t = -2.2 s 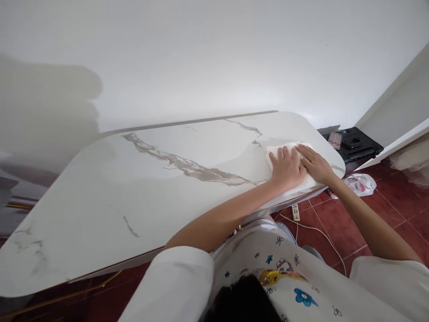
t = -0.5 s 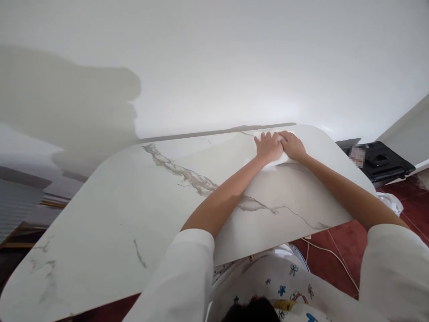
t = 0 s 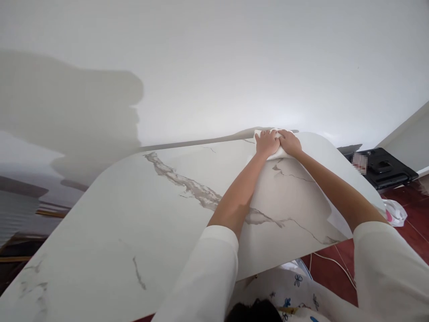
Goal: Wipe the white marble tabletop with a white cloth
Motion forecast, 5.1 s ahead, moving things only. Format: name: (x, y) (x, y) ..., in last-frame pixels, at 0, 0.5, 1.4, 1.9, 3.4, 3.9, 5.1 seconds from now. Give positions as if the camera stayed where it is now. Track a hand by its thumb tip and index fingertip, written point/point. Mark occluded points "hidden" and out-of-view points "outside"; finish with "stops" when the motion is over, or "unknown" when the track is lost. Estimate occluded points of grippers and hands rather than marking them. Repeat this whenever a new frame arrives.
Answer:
white cloth: (273, 143) (271, 144) (264, 149) (269, 160) (281, 228) (265, 233) (256, 166)
left hand: (276, 138)/(277, 134) (272, 138)/(274, 135) (266, 143)/(266, 140) (271, 153)/(270, 148) (286, 225)/(283, 201) (269, 231)/(264, 206) (254, 163)/(257, 155)
right hand: (282, 138)/(276, 132) (278, 138)/(273, 133) (271, 142)/(266, 136) (276, 151)/(270, 144) (293, 219)/(283, 198) (275, 225)/(264, 206) (261, 162)/(254, 154)

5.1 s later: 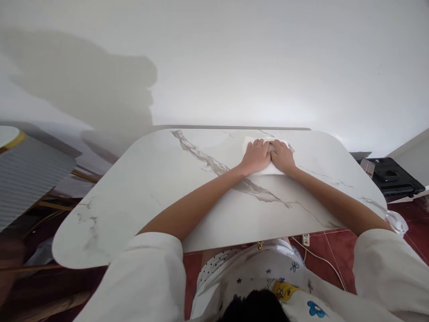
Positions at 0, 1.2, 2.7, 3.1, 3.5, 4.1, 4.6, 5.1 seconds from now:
white cloth: (267, 155) (248, 137) (248, 205) (247, 213) (249, 213) (226, 215) (229, 198) (231, 167)
left hand: (267, 151)/(270, 146) (247, 134)/(250, 128) (249, 204)/(249, 184) (250, 213)/(249, 190) (250, 212)/(249, 190) (220, 213)/(225, 193) (225, 198)/(229, 180) (226, 165)/(233, 156)
right hand: (274, 151)/(267, 144) (254, 132)/(251, 127) (257, 202)/(251, 183) (259, 209)/(251, 191) (258, 209)/(250, 191) (228, 212)/(227, 192) (233, 195)/(229, 180) (234, 164)/(230, 154)

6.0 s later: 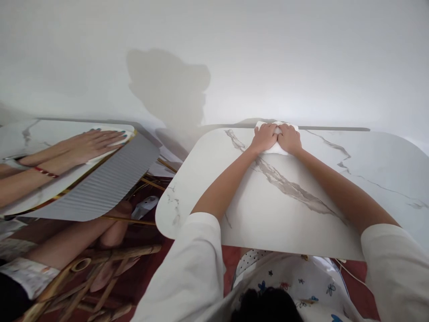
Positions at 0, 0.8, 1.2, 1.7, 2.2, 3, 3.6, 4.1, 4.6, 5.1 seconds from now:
white cloth: (277, 137) (262, 135) (262, 141) (258, 174) (257, 222) (241, 217) (244, 169) (247, 142) (248, 137) (234, 135)
left hand: (274, 134)/(280, 129) (258, 132)/(264, 125) (259, 141)/(265, 134) (255, 176)/(261, 161) (254, 224)/(260, 198) (232, 213)/(240, 194) (239, 164)/(248, 156) (243, 139)/(250, 133) (242, 135)/(250, 129) (230, 131)/(238, 125)
right hand: (281, 134)/(276, 127) (264, 131)/(263, 126) (264, 140)/(263, 132) (261, 174)/(261, 160) (260, 224)/(257, 199) (240, 219)/(238, 195) (245, 165)/(243, 158) (248, 139)/(247, 135) (247, 134)/(247, 131) (234, 131)/(235, 128)

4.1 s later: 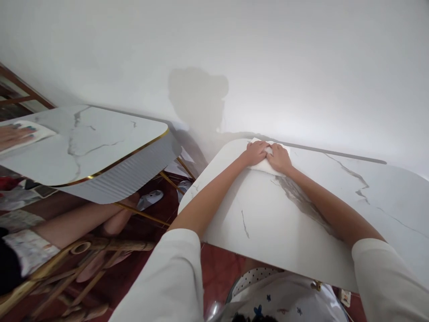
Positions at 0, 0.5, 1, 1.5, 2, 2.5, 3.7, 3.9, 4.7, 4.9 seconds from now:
white cloth: (267, 156) (268, 151) (256, 147) (257, 150) (254, 164) (248, 183) (227, 217) (233, 202) (250, 161) (251, 155)
left hand: (264, 152)/(271, 148) (264, 148)/(271, 144) (253, 144)/(260, 139) (254, 147)/(261, 142) (251, 159)/(258, 153) (245, 180)/(252, 169) (223, 213)/(232, 195) (229, 199)/(237, 184) (247, 156)/(254, 151) (248, 151)/(254, 146)
right hand: (269, 153)/(268, 149) (269, 149)/(268, 146) (257, 144)/(258, 141) (257, 148)/(258, 144) (255, 161)/(257, 153) (249, 182)/(252, 169) (226, 216)/(230, 195) (233, 202)/(236, 184) (251, 158)/(250, 152) (252, 152)/(250, 147)

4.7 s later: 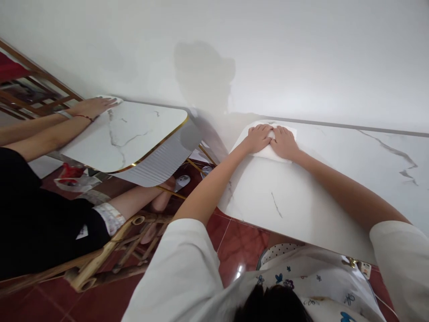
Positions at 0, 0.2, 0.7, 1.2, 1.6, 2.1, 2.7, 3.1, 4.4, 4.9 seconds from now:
white cloth: (271, 142) (271, 136) (272, 130) (263, 129) (261, 132) (253, 145) (243, 168) (238, 183) (261, 150) (268, 133)
left hand: (269, 138)/(275, 132) (269, 132)/(275, 126) (269, 127)/(276, 121) (261, 125)/(268, 119) (259, 129)/(264, 123) (252, 142)/(257, 134) (241, 164)/(245, 152) (235, 179)/(242, 163) (258, 145)/(264, 136) (265, 130)/(271, 124)
right hand: (273, 139)/(271, 133) (273, 133)/(271, 128) (273, 128)/(272, 123) (264, 125)/(265, 121) (262, 130)/(263, 124) (253, 145)/(256, 136) (242, 167)/(245, 153) (235, 183)/(243, 165) (260, 147)/(262, 138) (268, 131)/(268, 124)

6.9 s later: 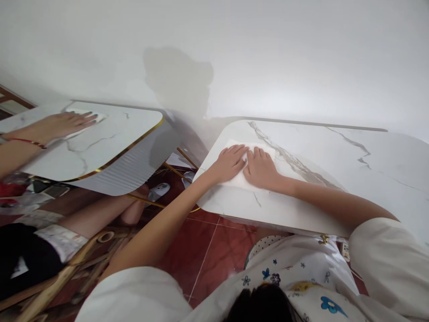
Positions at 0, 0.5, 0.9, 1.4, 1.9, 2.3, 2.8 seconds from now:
white cloth: (245, 165) (241, 189) (254, 196) (260, 164) (262, 136) (262, 130) (269, 131)
left hand: (245, 159)/(249, 149) (240, 182)/(241, 163) (252, 189)/(254, 170) (259, 158)/(261, 146) (261, 130)/(264, 125) (261, 125)/(263, 118) (269, 127)/(270, 119)
right hand: (247, 164)/(249, 152) (241, 189)/(245, 170) (254, 197)/(255, 176) (263, 159)/(261, 148) (264, 132)/(263, 127) (264, 126)/(263, 122) (272, 127)/(271, 123)

